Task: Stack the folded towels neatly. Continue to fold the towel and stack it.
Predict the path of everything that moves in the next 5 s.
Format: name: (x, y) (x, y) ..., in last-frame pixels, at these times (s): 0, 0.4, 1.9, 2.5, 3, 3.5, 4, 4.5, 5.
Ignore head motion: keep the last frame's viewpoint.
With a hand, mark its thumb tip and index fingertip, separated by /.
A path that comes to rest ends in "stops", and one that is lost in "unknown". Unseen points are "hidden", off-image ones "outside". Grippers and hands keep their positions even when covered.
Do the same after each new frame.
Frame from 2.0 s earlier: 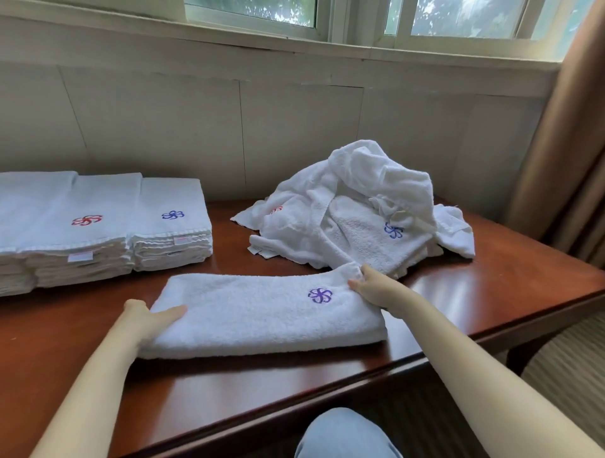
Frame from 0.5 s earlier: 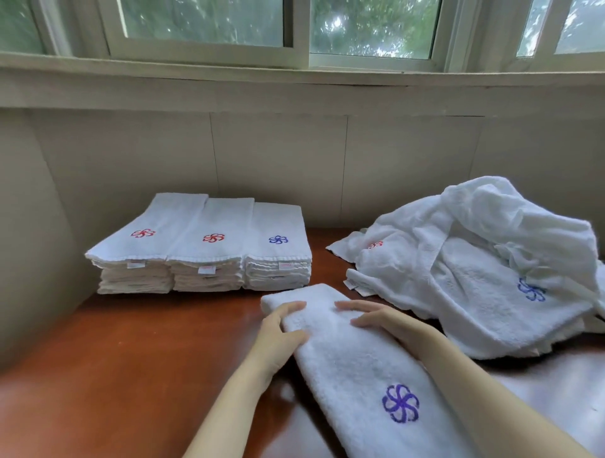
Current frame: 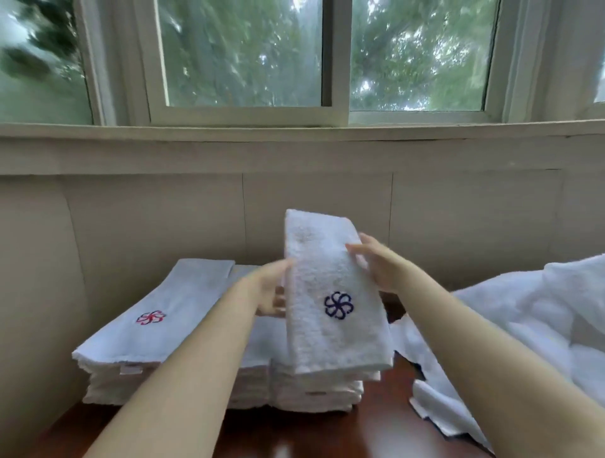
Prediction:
white towel with purple flower logo: (331, 288) (320, 304) stops
white towel with red flower logo: (482, 326) (482, 326) (482, 326) (478, 332) (435, 382) (375, 450) outside outside (394, 446)
left hand: (305, 269)/(307, 285) (296, 323)/(293, 326) (356, 444)/(355, 410) (540, 396)/(553, 392) unknown
right hand: (343, 252)/(342, 243) (336, 314)/(332, 313) (559, 361)/(552, 342) outside outside outside outside outside unknown

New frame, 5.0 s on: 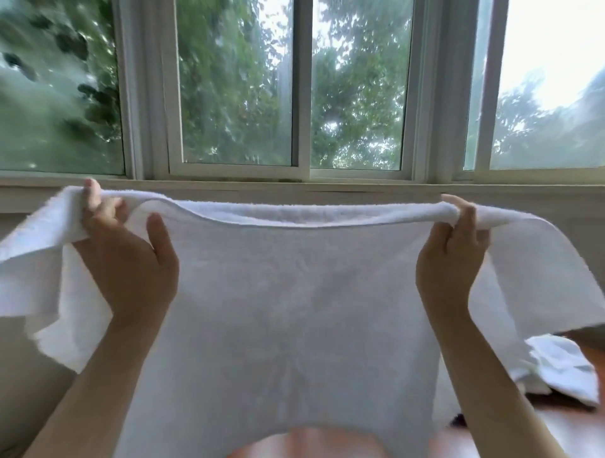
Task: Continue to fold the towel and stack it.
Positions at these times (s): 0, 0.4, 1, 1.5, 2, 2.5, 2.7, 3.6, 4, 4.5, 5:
white towel with red flower logo: (298, 307) (291, 384) (276, 408) (279, 419) (282, 427) (278, 424) (279, 418) (317, 420) (316, 424) (311, 422) (294, 425)
left hand: (148, 216)/(98, 192) (210, 348)/(199, 318) (182, 370)/(182, 340) (151, 403)/(159, 393) (160, 434)/(149, 412) (234, 406)/(234, 387) (331, 403)/(323, 384) (342, 393)/(330, 373) (346, 407)/(330, 380) (350, 410)/(335, 382) (215, 382)/(204, 368)
right hand: (450, 224)/(447, 200) (378, 321)/(377, 319) (375, 381)/(370, 355) (391, 381)/(384, 371) (336, 402)/(339, 384) (352, 425)/(341, 415) (386, 424)/(376, 407) (465, 374)/(453, 372) (457, 382)/(465, 369) (454, 384)/(440, 353) (342, 397)/(349, 377)

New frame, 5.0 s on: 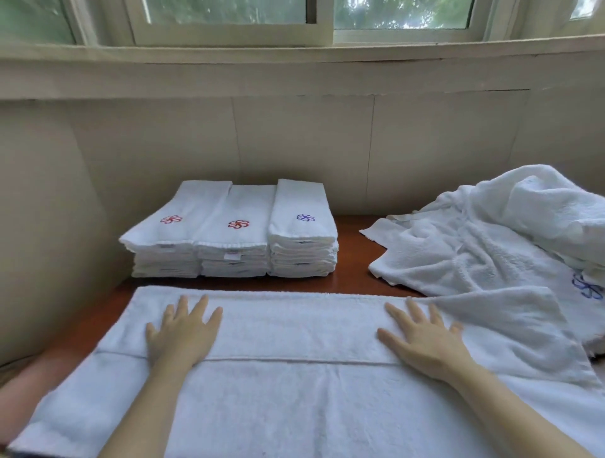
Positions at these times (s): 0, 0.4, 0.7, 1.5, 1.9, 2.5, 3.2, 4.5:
white towel with red flower logo: (317, 368) (317, 368) (313, 376) (297, 319) (310, 318) (327, 355) (323, 354) (319, 351)
left hand: (217, 308)/(204, 291) (218, 383)/(229, 352) outside/(178, 440) (114, 298)/(105, 311) (144, 300)/(146, 278) (260, 310)/(255, 296) (371, 320)/(373, 326) (139, 316)/(96, 315)
right hand: (379, 329)/(385, 304) (346, 350)/(342, 341) outside/(266, 450) (355, 286)/(355, 294) (344, 284)/(364, 288) (506, 378)/(485, 381) (580, 368)/(574, 375) (262, 338)/(284, 308)

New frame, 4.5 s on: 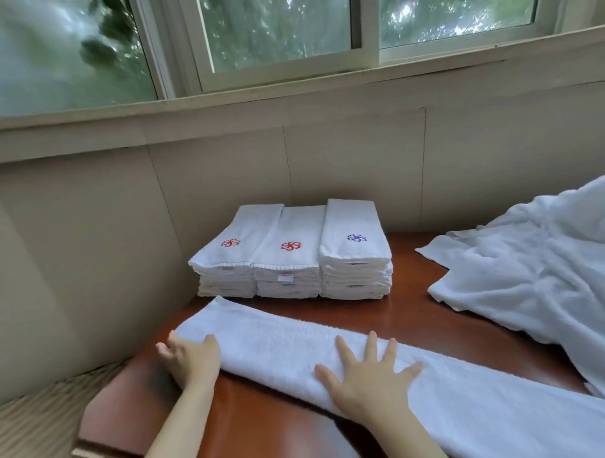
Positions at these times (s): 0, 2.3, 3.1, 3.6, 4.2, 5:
white towel with red flower logo: (378, 382) (518, 424) (497, 400) (514, 432) (442, 383) (291, 229)
left hand: (206, 334)/(171, 331) (412, 397)/(391, 371) (391, 343)/(344, 319) (394, 335)/(377, 306) (388, 328)/(375, 275) (276, 234)/(266, 236)
right hand: (318, 364)/(339, 333) outside (527, 416)/(523, 374) (528, 423)/(538, 410) (463, 356)/(422, 312) (307, 225)/(311, 225)

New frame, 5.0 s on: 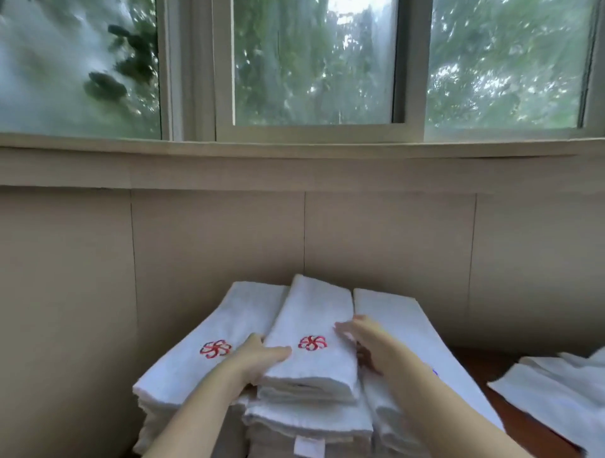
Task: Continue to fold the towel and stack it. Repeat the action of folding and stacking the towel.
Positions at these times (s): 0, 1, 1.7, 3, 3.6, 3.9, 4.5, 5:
white towel with red flower logo: (312, 335) (320, 344) stops
left hand: (293, 347)/(273, 342) (333, 382)/(307, 345) (311, 357)/(304, 367) outside outside unknown
right hand: (335, 331)/(340, 330) (326, 350)/(335, 346) (294, 308)/(290, 298) outside outside unknown

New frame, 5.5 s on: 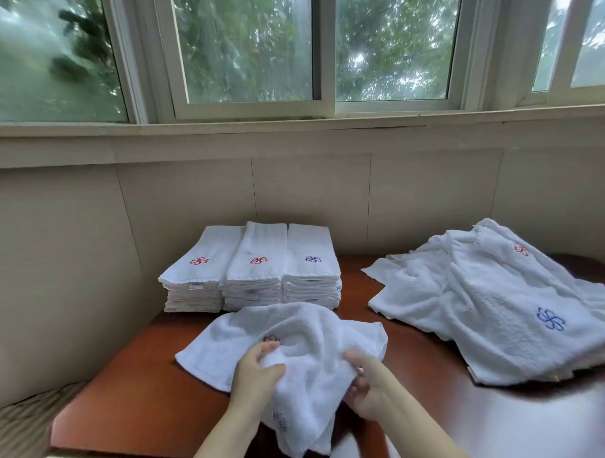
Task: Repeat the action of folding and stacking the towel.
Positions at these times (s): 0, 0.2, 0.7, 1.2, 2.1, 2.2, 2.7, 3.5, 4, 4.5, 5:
white towel with red flower logo: (288, 359) (293, 358) (299, 362) (289, 323) (307, 382) (307, 382) (319, 421) (288, 381) (300, 372) (324, 381) (308, 390)
left hand: (285, 369)/(281, 343) (273, 371)/(293, 323) (286, 332)/(300, 308) (222, 255)/(251, 234) (222, 387)/(226, 365) (246, 412)/(242, 382) (204, 383)/(197, 391) (181, 328)/(176, 331) (158, 341)/(166, 332) (202, 363)/(209, 351) (359, 351)/(353, 343)
right hand: (338, 357)/(339, 360) (342, 327)/(338, 327) (318, 340)/(326, 339) (379, 346)/(381, 359) (427, 398)/(422, 386) (403, 392)/(400, 379) (426, 393)/(455, 414) (362, 316)/(356, 317) (361, 337)/(355, 330) (371, 372)/(368, 351) (428, 399)/(417, 397)

